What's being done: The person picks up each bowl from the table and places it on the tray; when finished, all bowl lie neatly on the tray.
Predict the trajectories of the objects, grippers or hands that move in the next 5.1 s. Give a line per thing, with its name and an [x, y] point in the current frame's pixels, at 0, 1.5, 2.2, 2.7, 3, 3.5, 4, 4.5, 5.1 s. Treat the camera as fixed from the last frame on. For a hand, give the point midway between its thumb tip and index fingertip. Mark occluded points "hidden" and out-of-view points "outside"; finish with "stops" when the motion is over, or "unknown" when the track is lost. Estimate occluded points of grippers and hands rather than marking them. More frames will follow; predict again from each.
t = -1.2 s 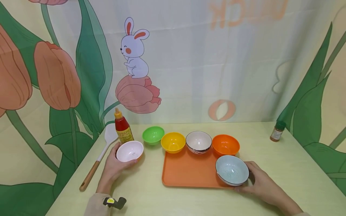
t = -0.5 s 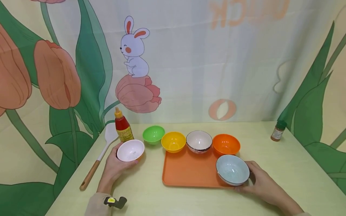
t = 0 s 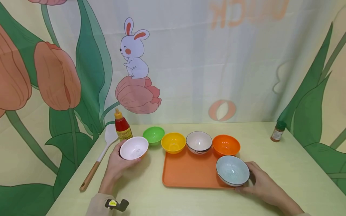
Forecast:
white plastic bowl: [134, 149] [190, 158] [199, 167] stops
left hand: [137, 145] [188, 153] [197, 161] [197, 161] [197, 161] [193, 154] [181, 142] [161, 128] [154, 128]

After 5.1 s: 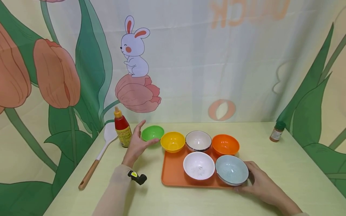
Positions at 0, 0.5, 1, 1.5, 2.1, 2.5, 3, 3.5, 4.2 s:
green plastic bowl: [153, 134] [153, 134] [153, 134] [151, 132] [155, 127] [162, 137] [166, 154] [169, 163] [169, 164]
left hand: [154, 127] [152, 130] [152, 132] [151, 130] [155, 126] [161, 135] [164, 151] [167, 158] [168, 159]

